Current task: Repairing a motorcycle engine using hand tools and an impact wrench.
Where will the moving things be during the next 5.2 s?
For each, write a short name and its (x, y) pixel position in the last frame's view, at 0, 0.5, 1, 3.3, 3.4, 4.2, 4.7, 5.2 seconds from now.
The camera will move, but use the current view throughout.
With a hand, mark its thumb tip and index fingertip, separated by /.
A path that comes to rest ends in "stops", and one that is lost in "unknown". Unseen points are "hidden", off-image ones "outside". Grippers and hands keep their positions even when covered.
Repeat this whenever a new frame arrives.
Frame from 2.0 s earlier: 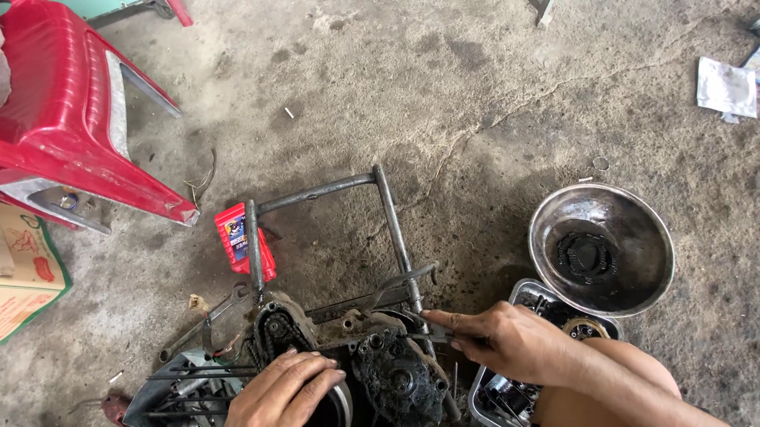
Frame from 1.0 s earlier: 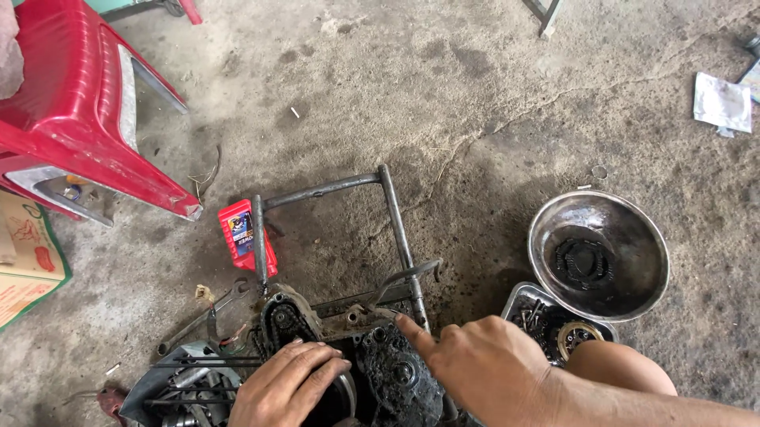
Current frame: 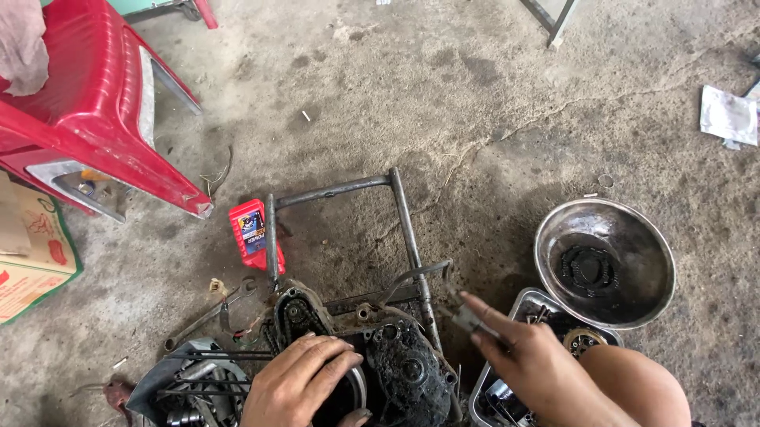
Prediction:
flat metal scraper blade: (471, 321) (445, 340) (409, 319) (367, 310) (358, 288) (397, 294) (342, 325) (341, 345)
left hand: (367, 410)/(350, 355) (366, 410)/(352, 355) (365, 407)/(352, 354) (348, 408)/(366, 390) (350, 407)/(368, 389) (349, 409)/(371, 389) (349, 411)/(371, 388) (351, 405)/(366, 385)
right hand: (474, 342)/(464, 294) (460, 363)/(437, 310) (480, 356)/(424, 313) (392, 340)/(368, 300) (387, 321)/(364, 277) (423, 295)/(387, 273) (380, 336)/(352, 311) (389, 384)/(356, 347)

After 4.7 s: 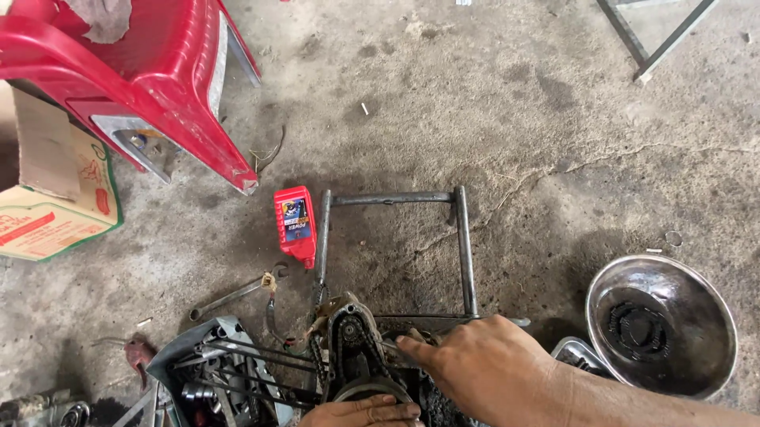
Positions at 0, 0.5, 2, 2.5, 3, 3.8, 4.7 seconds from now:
flat metal scraper blade: (397, 348) (385, 364) (495, 319) (508, 366) (523, 419) outside hidden
left hand: outside/(411, 417) outside/(406, 413) outside/(408, 424) outside/(395, 369) outside (108, 398)/(122, 360) (214, 423)/(249, 385)
right hand: (439, 370)/(408, 334) (431, 418)/(400, 370) (544, 336)/(501, 304) unknown

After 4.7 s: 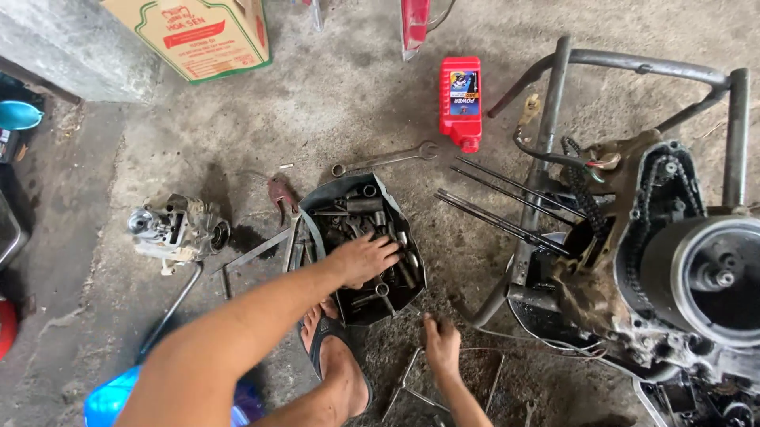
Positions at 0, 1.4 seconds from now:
left hand: (360, 280)/(398, 256) (381, 282)/(384, 271)

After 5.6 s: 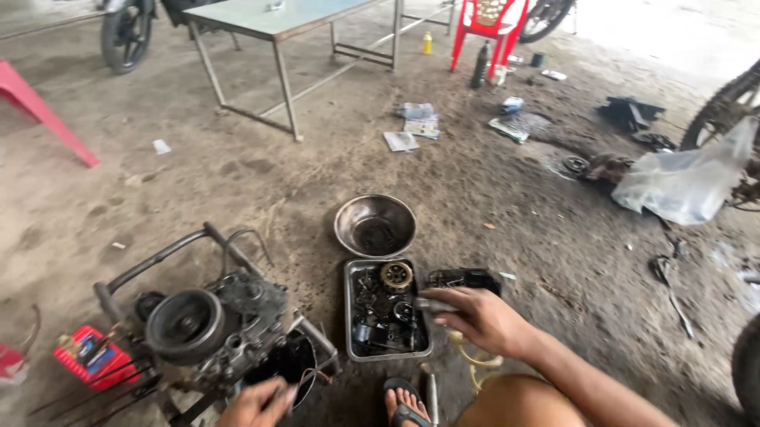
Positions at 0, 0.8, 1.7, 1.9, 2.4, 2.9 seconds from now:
grey pneumatic impact wrench: (432, 401) hidden hidden hidden outside hidden
yellow coiled air hose: (477, 359) hidden outside outside outside outside
long steel socket: hidden (226, 412) outside outside hidden hidden
right hand: (438, 328)/(425, 297) outside outside/(266, 414) outside/(253, 398) outside/(303, 424) outside

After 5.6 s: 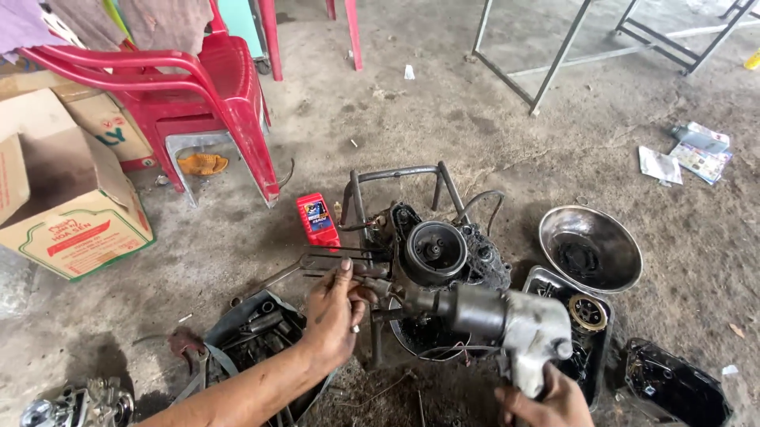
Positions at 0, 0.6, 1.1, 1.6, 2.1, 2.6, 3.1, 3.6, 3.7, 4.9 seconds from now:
grey pneumatic impact wrench: (513, 323) (498, 329) (492, 325) (486, 320) (486, 315) (505, 303) (515, 306) (518, 315) (518, 314) (518, 321)
long steel socket: (354, 318) (368, 365) (367, 328) (367, 294) (380, 309) (376, 286) (391, 276) (365, 272) (364, 272) (402, 290)
dark impact socket bit: (378, 286) (387, 316) hidden hidden hidden hidden hidden hidden hidden hidden
left hand: (349, 266)/(368, 278) (402, 332)/(405, 330) (318, 317)/(316, 299) (349, 251)/(360, 271) (380, 260)/(385, 273) (395, 266)/(400, 272) (414, 283)/(418, 281) (325, 213)/(367, 234) (323, 214)/(364, 231) (387, 273)/(442, 249)
right hand: (501, 392)/(516, 368) (495, 396)/(505, 373) (487, 393)/(503, 366) (481, 381)/(499, 362) (484, 374)/(494, 350) (496, 358)/(508, 348) (500, 357)/(499, 339) (500, 362)/(500, 353) (499, 363)/(500, 353) (504, 368)/(511, 346)

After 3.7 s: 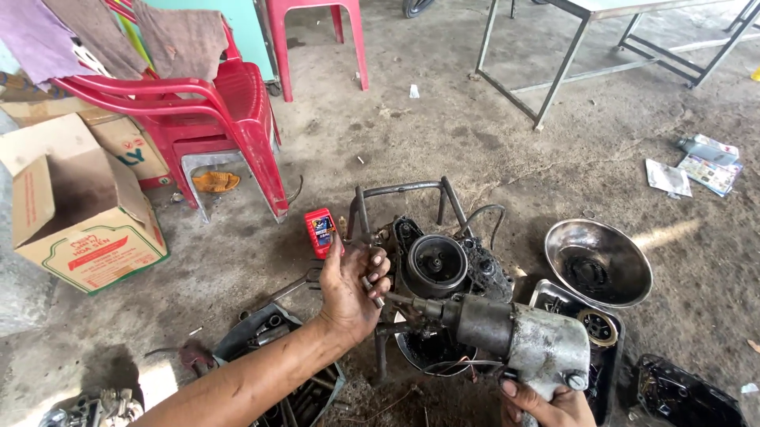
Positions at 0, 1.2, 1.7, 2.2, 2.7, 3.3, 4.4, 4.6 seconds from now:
grey pneumatic impact wrench: (527, 337) (527, 344) (513, 314) (481, 241) (468, 254) (459, 251) (455, 255) (461, 266)
yellow coiled air hose: hidden hidden hidden (654, 421) (681, 425) outside outside outside
long steel socket: (372, 292) (408, 311) hidden hidden hidden hidden hidden hidden
left hand: (333, 234)/(372, 251) (393, 294)/(448, 270) (422, 291)/(453, 265) (403, 250)/(428, 266) (390, 277)/(392, 267) (400, 299)/(396, 299) (410, 301)/(415, 290) (408, 299)/(412, 295)
right hand: (509, 387)/(510, 376) (513, 392)/(521, 370) (518, 366)/(527, 339) (494, 291)/(524, 307) (495, 299)/(518, 304) (475, 298)/(497, 311) (457, 300)/(470, 308) (460, 313)/(475, 324)

